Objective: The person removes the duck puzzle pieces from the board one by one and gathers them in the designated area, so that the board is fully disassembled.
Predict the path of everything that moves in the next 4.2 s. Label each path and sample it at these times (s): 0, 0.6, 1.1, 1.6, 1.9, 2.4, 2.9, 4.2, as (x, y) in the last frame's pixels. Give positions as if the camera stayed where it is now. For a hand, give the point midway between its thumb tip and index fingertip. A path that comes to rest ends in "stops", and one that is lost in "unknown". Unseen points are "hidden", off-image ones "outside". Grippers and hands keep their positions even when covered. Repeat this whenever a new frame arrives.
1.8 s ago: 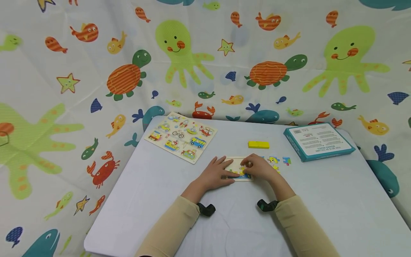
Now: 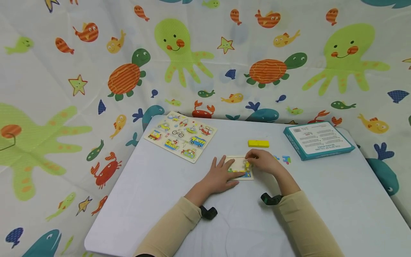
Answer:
yellow and pink jigsaw piece: (248, 165) (273, 160) (285, 166) (288, 170) (288, 170) (288, 171) hidden (290, 171)
left hand: (239, 178) (232, 170) stops
right hand: (244, 160) (270, 156) (282, 162) (284, 166) (285, 167) (284, 165) (265, 160) (227, 172)

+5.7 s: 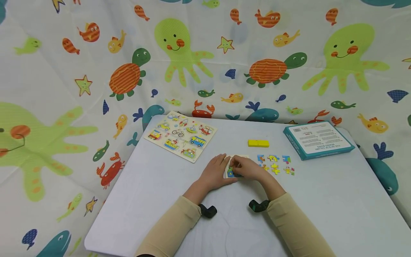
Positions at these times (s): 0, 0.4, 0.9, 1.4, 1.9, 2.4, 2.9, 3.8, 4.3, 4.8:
blue and green corner jigsaw piece: (231, 173) (231, 172) (237, 169) (255, 169) (264, 176) (265, 179) stops
right hand: (229, 169) (229, 168) (236, 164) (254, 164) (263, 171) (263, 174) (263, 174) (236, 168) (233, 170) (233, 174)

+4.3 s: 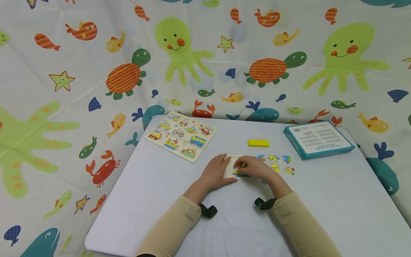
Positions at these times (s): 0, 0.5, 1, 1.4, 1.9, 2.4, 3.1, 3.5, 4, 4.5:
yellow and blue edge jigsaw piece: (239, 173) (238, 172) (238, 173) (238, 172) (239, 173) (241, 171) (263, 170) (277, 174) (281, 180) (280, 181)
right hand: (233, 170) (233, 174) (233, 173) (233, 172) (234, 170) (237, 168) (260, 166) (274, 171) (276, 177) (276, 177)

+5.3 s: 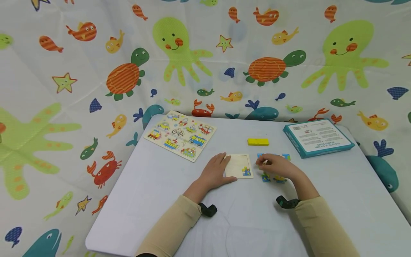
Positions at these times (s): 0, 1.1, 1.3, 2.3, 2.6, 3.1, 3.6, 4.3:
blue, green and yellow corner jigsaw piece: (247, 172) (247, 172) (247, 172) (246, 172) (247, 171) (248, 169) (264, 166) hidden
right hand: (255, 167) (240, 168) (240, 170) (241, 168) (242, 167) (246, 164) (263, 161) unknown

